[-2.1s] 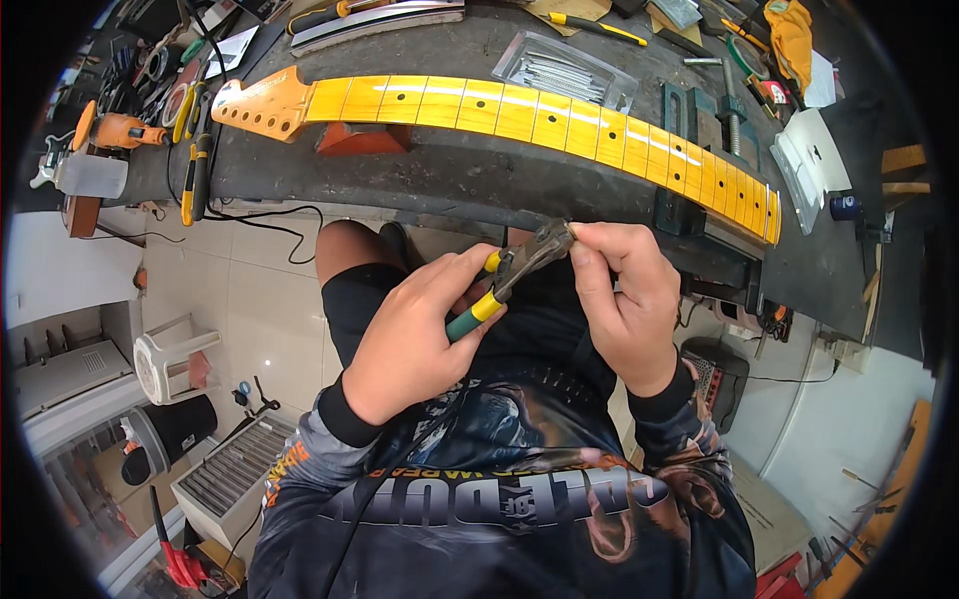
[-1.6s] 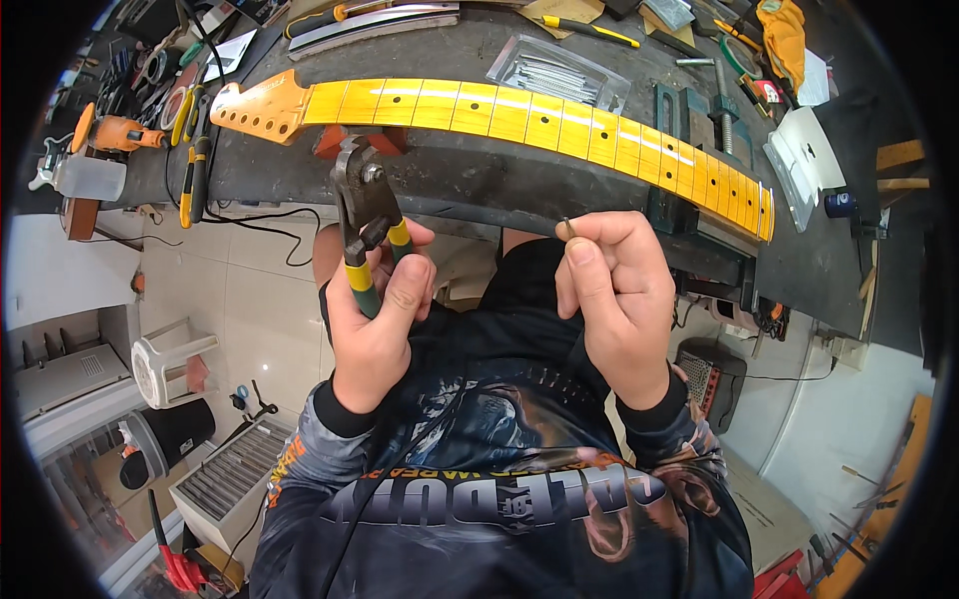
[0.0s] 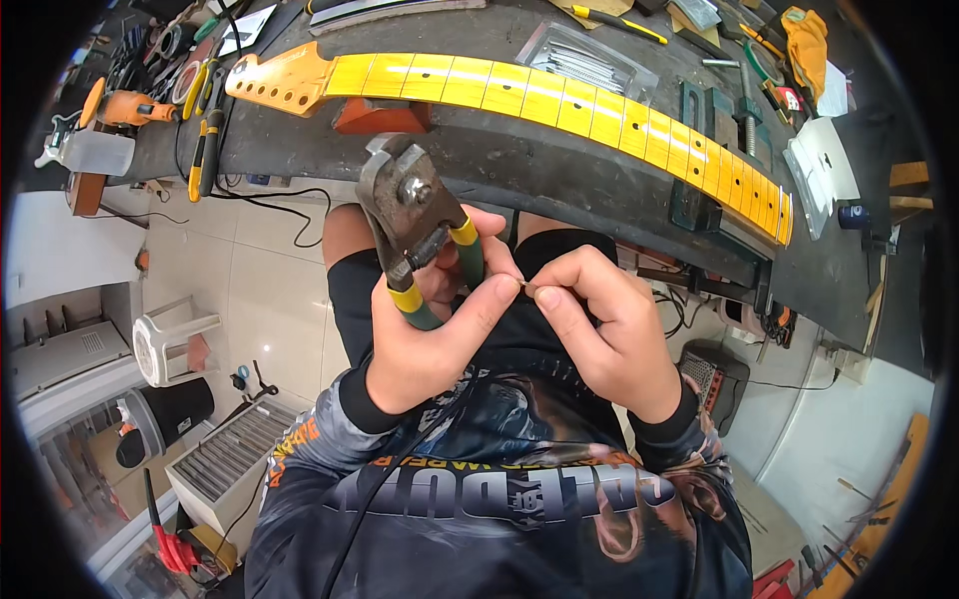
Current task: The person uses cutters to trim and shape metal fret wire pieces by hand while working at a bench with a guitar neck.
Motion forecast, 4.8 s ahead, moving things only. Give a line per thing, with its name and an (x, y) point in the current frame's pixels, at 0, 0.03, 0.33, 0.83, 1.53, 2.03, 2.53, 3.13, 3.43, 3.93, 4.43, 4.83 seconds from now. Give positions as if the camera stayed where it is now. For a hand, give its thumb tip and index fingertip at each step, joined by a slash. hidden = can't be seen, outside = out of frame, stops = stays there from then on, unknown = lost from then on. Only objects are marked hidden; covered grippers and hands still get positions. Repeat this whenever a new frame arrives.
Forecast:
green and yellow handled fret nippers: (420, 237) (417, 235) (420, 234) (504, 268) (523, 276) (522, 279) (526, 280) (517, 284) (514, 287) (454, 233) (464, 234) (489, 205)
short metal fret wire piece: (524, 283) (525, 283) (524, 288) (593, 235) (596, 236) (592, 229) (592, 232) (582, 240) (579, 241) (589, 234) (577, 249) (574, 253)
left hand: (511, 289)/(496, 222) (511, 289)/(496, 221) (515, 289)/(492, 216) (480, 299)/(497, 220) (483, 319)/(515, 220) (477, 327)/(513, 229) (478, 329)/(520, 230) (495, 314)/(516, 249) (498, 307)/(508, 264) (489, 267)/(477, 257) (519, 281)/(504, 247) (555, 289)/(532, 227)
right hand: (539, 297)/(543, 291) (540, 298)/(543, 292) (539, 298)/(543, 300) (591, 254)/(595, 241) (595, 252)/(597, 234) (592, 250)/(595, 232) (592, 256)/(596, 239) (582, 263)/(586, 246) (580, 265)/(584, 248) (595, 246)/(595, 232) (588, 259)/(565, 259) (577, 270)/(573, 267)

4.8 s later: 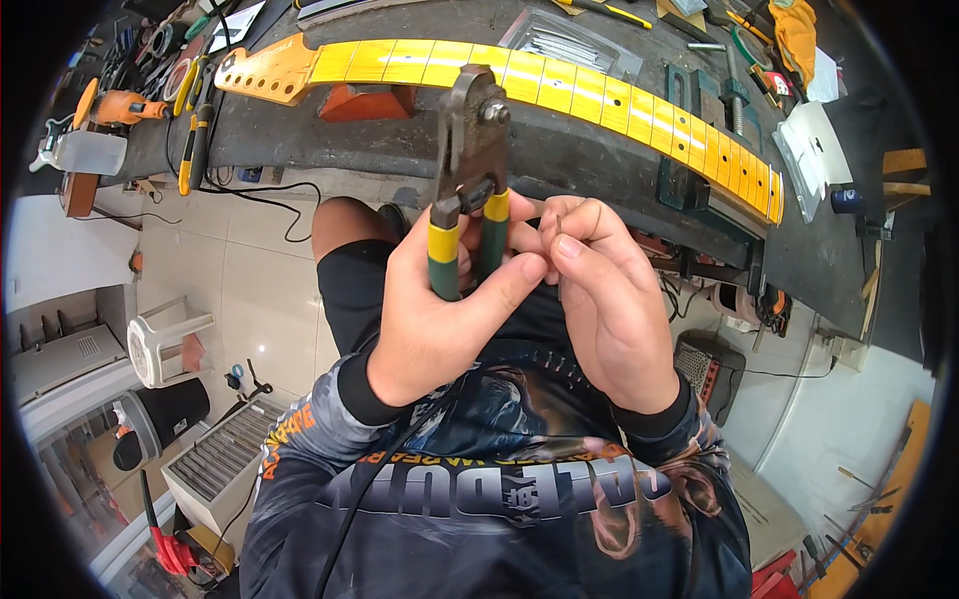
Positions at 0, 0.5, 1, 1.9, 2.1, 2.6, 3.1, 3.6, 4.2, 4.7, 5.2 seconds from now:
green and yellow handled fret nippers: (470, 183) (489, 160) (592, 152) (633, 327) (621, 320) (612, 308) stops
short metal fret wire piece: (557, 228) (570, 264) (647, 274) (777, 206) stops
left hand: (539, 266)/(515, 204) (572, 263)/(548, 193) (652, 278)/(642, 203) (595, 326)/(632, 299) (579, 325)/(612, 298) (573, 308)/(596, 287) (578, 309)/(585, 292) stops
right hand: (562, 245)/(557, 243) (589, 269)/(597, 200) (622, 336)/(664, 220) (779, 245)/(783, 178) (777, 246)/(782, 176) (777, 248)/(780, 178) stops

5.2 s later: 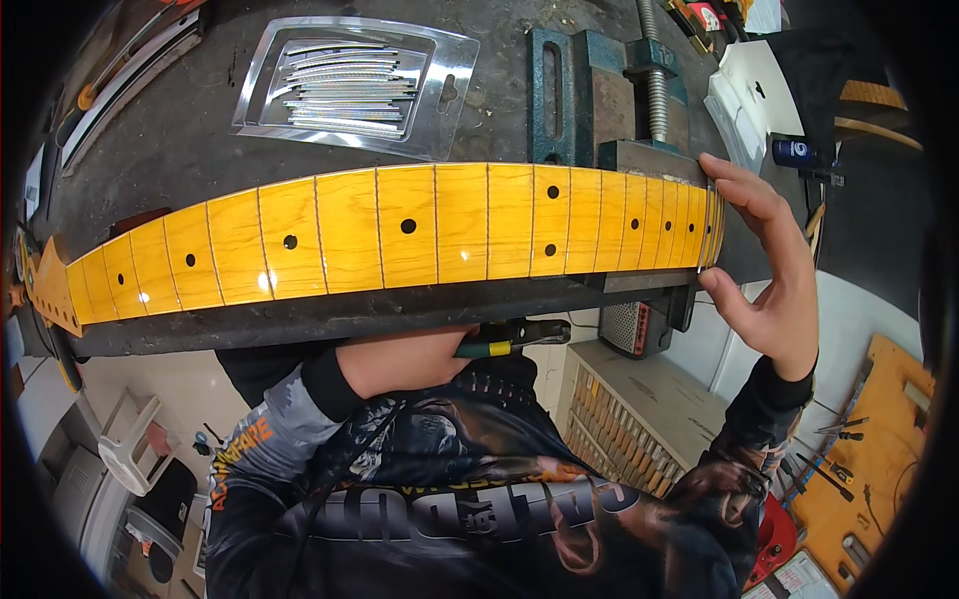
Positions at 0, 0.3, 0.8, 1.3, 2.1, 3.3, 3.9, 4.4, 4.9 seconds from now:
green and yellow handled fret nippers: (512, 337) (513, 338) (512, 336) (504, 339) (407, 330) (291, 380) (305, 399) (310, 400) (316, 390)
short metal fret wire piece: hidden hidden hidden hidden hidden (233, 8) (308, 390) (317, 376) (322, 367)
left hand: (476, 347)/(478, 323) (474, 350)/(478, 324) (466, 353)/(478, 322) (468, 364)/(493, 318) (395, 363)/(389, 309) (314, 411)/(300, 358) (321, 427)/(276, 376) (326, 431)/(281, 374) (325, 411)/(305, 376)

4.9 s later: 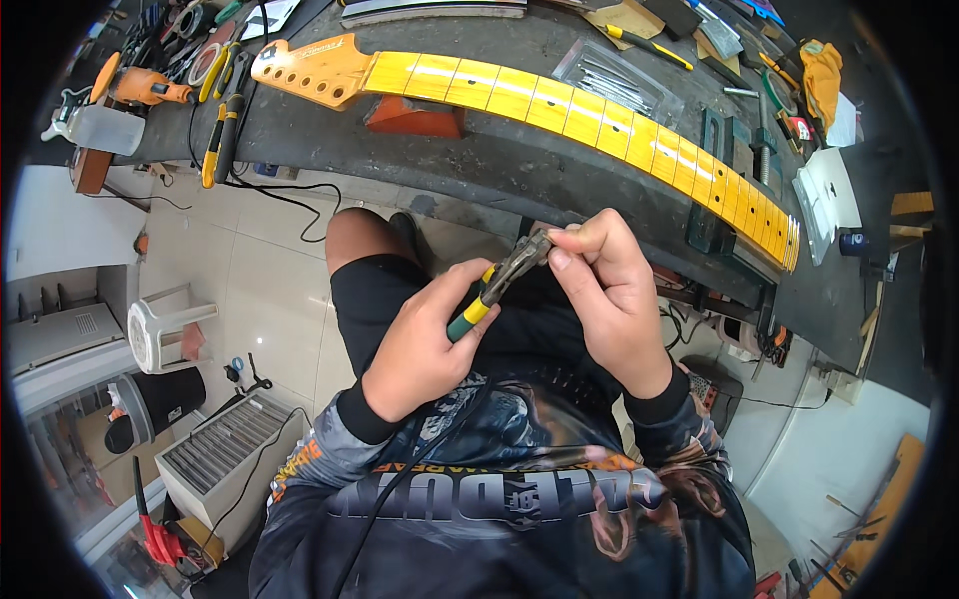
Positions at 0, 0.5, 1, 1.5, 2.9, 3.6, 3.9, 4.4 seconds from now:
green and yellow handled fret nippers: (493, 285) (493, 279) (494, 276) (495, 277) (435, 259) (570, 343) (566, 345) (502, 337)
short metal fret wire piece: (550, 237) (552, 231) (554, 229) (556, 229) (546, 245) (569, 273) (558, 259) (555, 248)
left hand: (491, 306)/(489, 271) (487, 304)/(489, 245) (487, 308)/(491, 240) (484, 313)/(493, 238) (465, 283)/(464, 257) (560, 364)/(601, 305) (558, 374)/(586, 303) (216, 153)/(181, 138)
right hand: (551, 256)/(556, 248) (561, 247)/(559, 239) (561, 251)/(557, 241) (561, 250)/(557, 239) (551, 253)/(559, 239) (582, 277)/(572, 271) (568, 262)/(566, 262) (561, 262)/(569, 258)

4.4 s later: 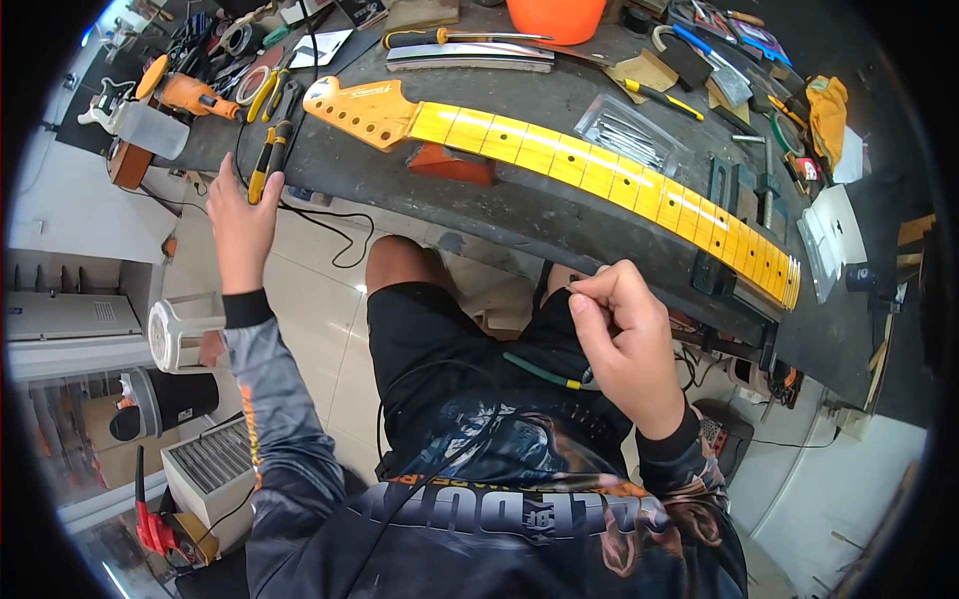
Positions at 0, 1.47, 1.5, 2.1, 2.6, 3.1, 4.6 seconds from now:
gray and yellow end-cutting pliers: (271, 151) (448, 307) (448, 308) (446, 314) (452, 341) (457, 322) (471, 322)
short metal fret wire piece: (571, 288) (530, 316) (530, 317) (525, 320) (504, 318) (506, 305) (528, 309)
left hand: (263, 173)/(230, 154) (376, 321)/(421, 253) (377, 320)/(421, 252) (368, 324)/(414, 256) (428, 363)/(431, 324) (443, 337)/(435, 323) (461, 338)/(457, 319)
right hand: (575, 301)/(583, 297) (546, 328)/(557, 327) (546, 328)/(558, 327) (541, 330)/(555, 331) (518, 320)/(526, 318) (516, 303)/(522, 303) (542, 310)/(545, 310)

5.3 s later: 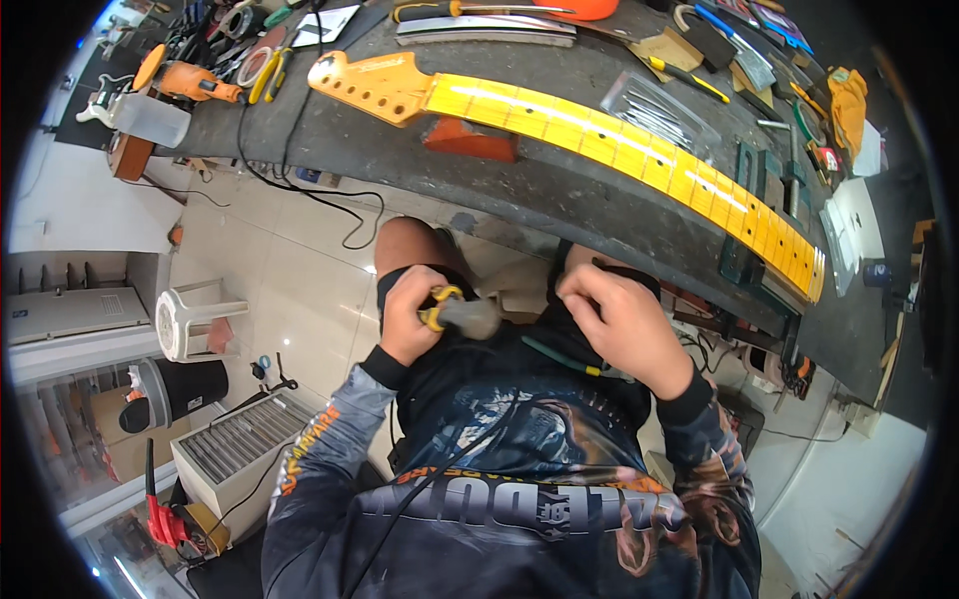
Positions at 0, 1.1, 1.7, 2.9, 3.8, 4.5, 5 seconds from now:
green and yellow handled fret nippers: (577, 364) (600, 363) (595, 333) (548, 298) (559, 292) (544, 299) (523, 297)
gray and yellow end-cutting pliers: (454, 311) (278, 138) stops
short metal fret wire piece: (559, 294) (640, 321) (669, 326) (616, 257) (620, 251) (603, 255) (603, 256)
left hand: (452, 306)/(445, 285) (563, 379)/(633, 307) (558, 343)/(609, 304) (512, 332)/(545, 248) (513, 332)/(549, 238) (519, 330)/(542, 261) (526, 319)/(525, 290)
right hand: (573, 301)/(577, 294) (643, 326)/(647, 326) (672, 331)/(674, 328) (618, 272)/(615, 263) (622, 267)/(618, 259) (607, 271)/(610, 266) (604, 270)/(605, 269)

